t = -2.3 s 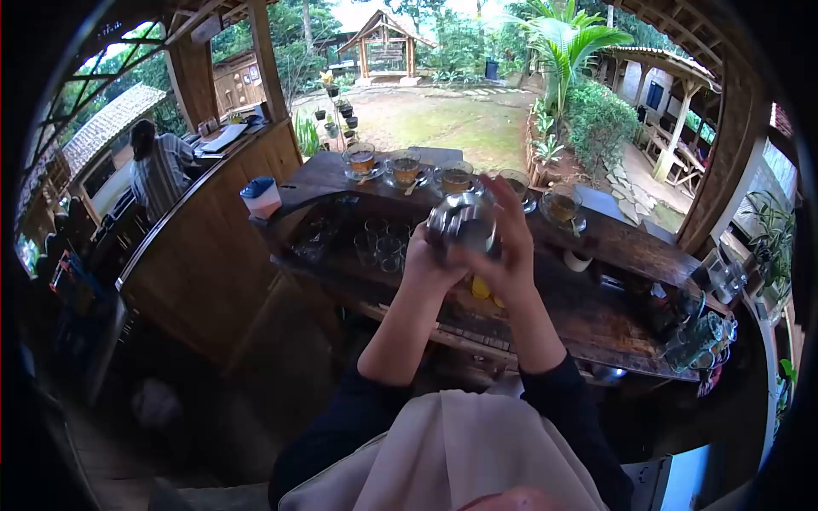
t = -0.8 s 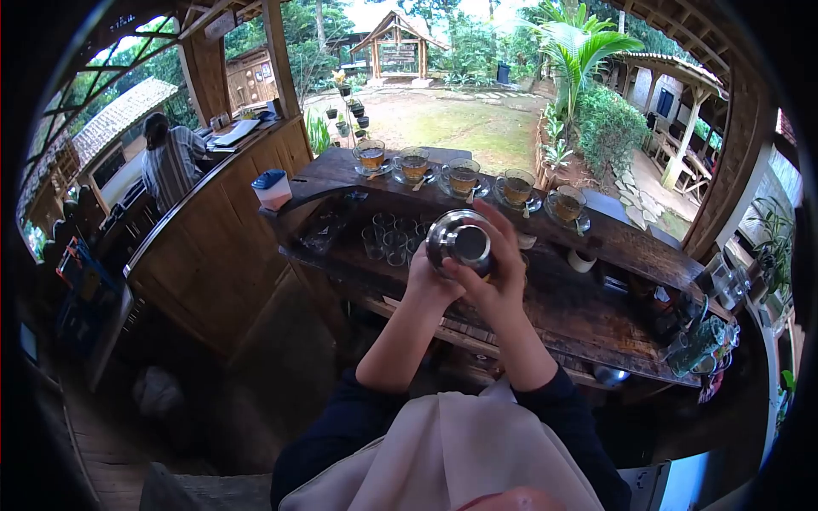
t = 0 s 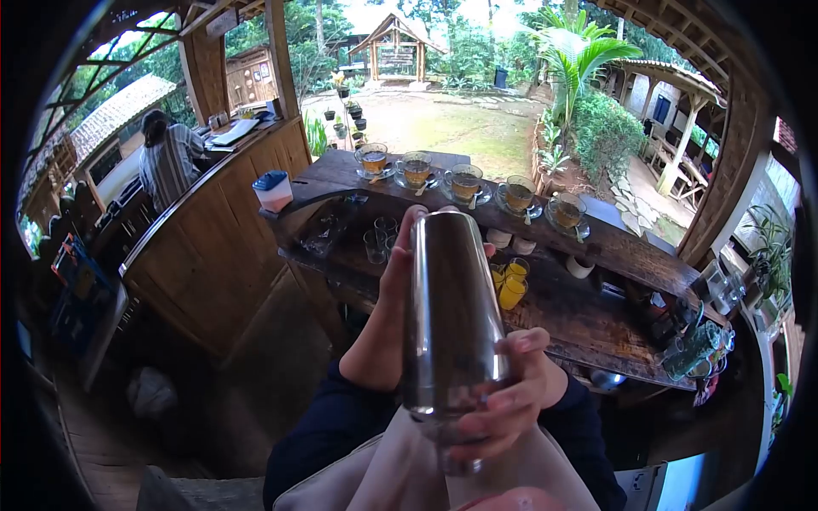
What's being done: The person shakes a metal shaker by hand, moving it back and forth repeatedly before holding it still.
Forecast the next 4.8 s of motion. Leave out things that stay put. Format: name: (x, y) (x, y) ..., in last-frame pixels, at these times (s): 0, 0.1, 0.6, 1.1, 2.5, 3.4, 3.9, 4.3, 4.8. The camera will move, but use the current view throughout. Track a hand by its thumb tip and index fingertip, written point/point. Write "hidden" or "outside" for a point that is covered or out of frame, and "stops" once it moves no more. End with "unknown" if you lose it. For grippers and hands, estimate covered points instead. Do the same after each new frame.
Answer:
stainless steel cocktail shaker: (454, 330) (462, 291) (463, 330) (454, 314) (767, 326) (777, 300) (762, 289) (721, 308) (628, 291)
left hand: (400, 233)/(453, 217) (424, 229)/(463, 225) (423, 243)/(480, 234) (428, 216)/(476, 218) (763, 285)/(765, 277) (760, 268)/(760, 279) (754, 294)/(757, 278) (715, 259)/(720, 252) (601, 234)/(622, 222)
right hand: (440, 387)/(443, 416) (448, 337)/(457, 332) (436, 363)/(447, 356) (412, 364)/(447, 380) (767, 339)/(784, 330) (785, 322)/(794, 309) (769, 307)/(780, 291) (715, 348)/(726, 326) (628, 332)/(638, 326)

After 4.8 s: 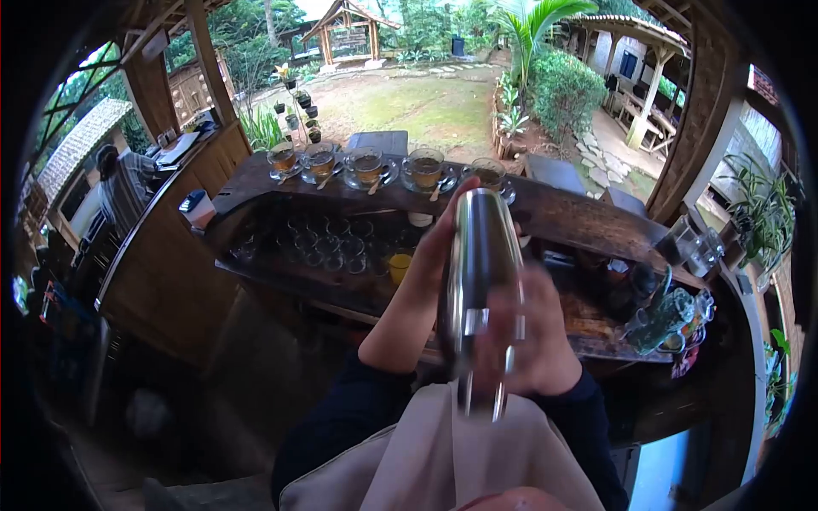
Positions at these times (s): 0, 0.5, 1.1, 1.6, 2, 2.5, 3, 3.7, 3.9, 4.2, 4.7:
stainless steel cocktail shaker: (483, 291) (386, 269) (399, 212) (400, 213) (422, 205) (564, 228) (726, 261) (767, 300) (773, 312) (773, 309) (730, 310)
left hand: (449, 215)/(490, 192) (373, 207)/(412, 203) (390, 201)/(417, 199) (395, 206)/(418, 210) (411, 173)/(445, 175) (549, 185)/(572, 191) (725, 236)/(728, 219) (770, 250)/(772, 260) (784, 260)/(787, 257) (783, 268)/(788, 257) (742, 238)/(753, 234)
right hand: (481, 348)/(480, 346) (369, 314)/(362, 308) (377, 230)/(391, 193) (370, 227)/(387, 191) (408, 227)/(413, 202) (570, 259)/(589, 228) (721, 284)/(743, 273) (771, 320)/(784, 313) (762, 330)/(770, 335) (762, 338)/(769, 328) (700, 348)/(704, 359)

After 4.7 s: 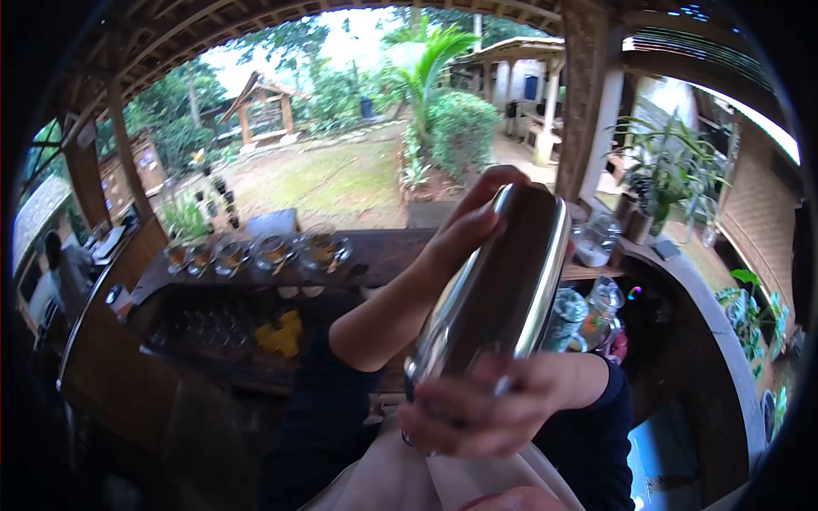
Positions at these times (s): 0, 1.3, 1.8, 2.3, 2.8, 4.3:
stainless steel cocktail shaker: (488, 307) (155, 317) (137, 339) (142, 352) (154, 340) (497, 205)
left hand: (486, 201)/(528, 185) (152, 321)/(162, 306) (134, 334)/(140, 318) (135, 351)/(141, 337) (150, 342)/(156, 330) (481, 143)/(501, 151)
right hand: (451, 370)/(431, 386) (135, 335)/(129, 312) (124, 361)/(115, 336) (134, 374)/(121, 349) (145, 369)/(134, 340) (498, 264)/(505, 235)

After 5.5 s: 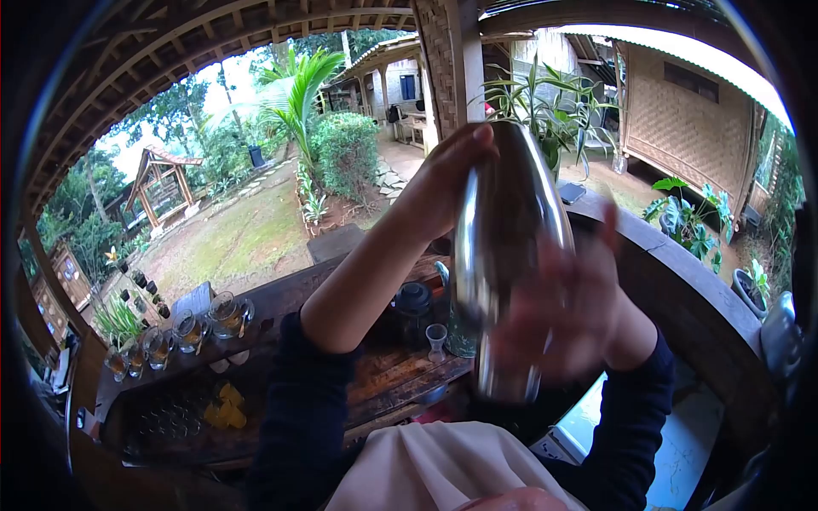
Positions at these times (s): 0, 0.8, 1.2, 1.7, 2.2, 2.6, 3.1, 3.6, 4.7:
stainless steel cocktail shaker: (511, 249) (507, 165) (497, 222) (395, 293) (256, 339) (179, 425) (145, 442) (128, 454) (119, 441)
left hand: (479, 130)/(504, 139) (460, 158)/(480, 163) (450, 156)/(482, 157) (372, 227)/(404, 213) (258, 295)/(278, 267) (147, 369)/(170, 350) (117, 397)/(133, 370) (99, 427)/(105, 391) (99, 416)/(105, 397)
right hand: (507, 278)/(504, 249) (501, 183)/(511, 131) (499, 229)/(510, 178) (387, 333)/(371, 296) (246, 404)/(219, 383) (196, 487)/(184, 492) (154, 474)/(144, 480) (148, 482)/(137, 481) (127, 464)/(113, 454)

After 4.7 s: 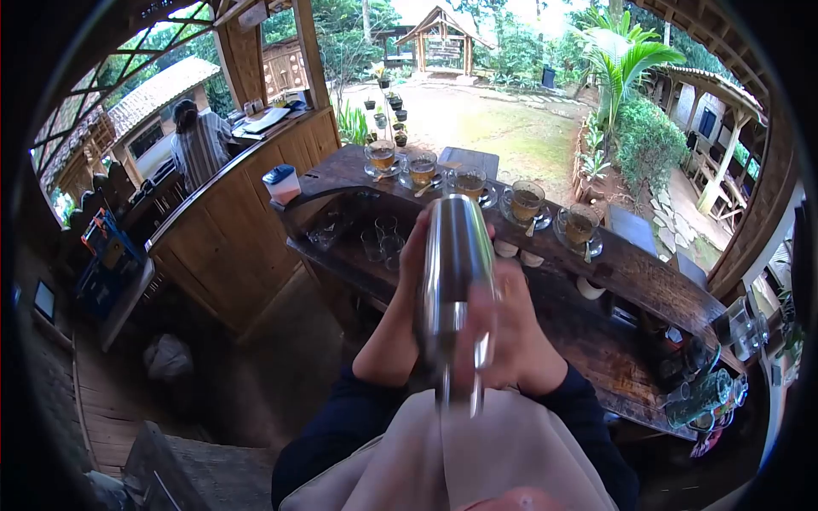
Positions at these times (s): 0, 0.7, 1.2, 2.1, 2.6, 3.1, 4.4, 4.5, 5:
stainless steel cocktail shaker: (458, 291) (537, 251) (688, 269) hidden hidden hidden hidden hidden hidden
left hand: (410, 222)/(460, 214) (490, 223)/(526, 217) (663, 244)/(672, 242) unknown
right hand: (458, 337)/(458, 318) (539, 297)/(563, 261) (696, 312)/(715, 287) unknown

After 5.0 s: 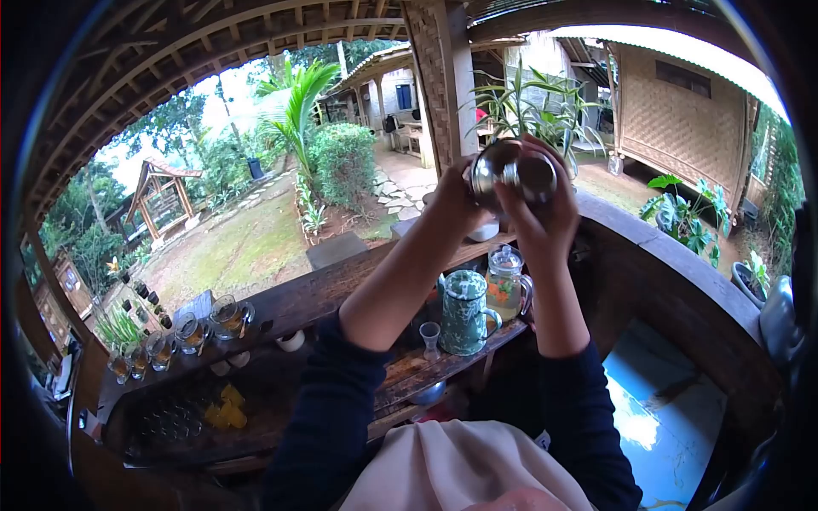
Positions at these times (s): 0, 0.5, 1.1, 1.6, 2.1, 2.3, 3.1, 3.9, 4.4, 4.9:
stainless steel cocktail shaker: (509, 176) (485, 185) (461, 270) (396, 281) (274, 321) (230, 312) (110, 434) (130, 406) (152, 401) (181, 385)
left hand: (484, 156)/(506, 154) (482, 174)/(495, 165) (435, 160)/(466, 165) (358, 179)/(404, 161) (267, 232)/(295, 218) (212, 264)/(232, 242) (96, 388)/(106, 373) (136, 407)/(145, 393) (155, 408)/(157, 387) (174, 387)/(176, 365)
right hand: (498, 188)/(524, 148) (469, 202)/(495, 162) (421, 366)/(440, 350) (389, 376)/(368, 361) (249, 384)/(227, 381) (218, 348)/(208, 328) (123, 480)/(112, 480) (111, 426)/(103, 403) (143, 427)/(128, 398) (185, 411)/(165, 383)

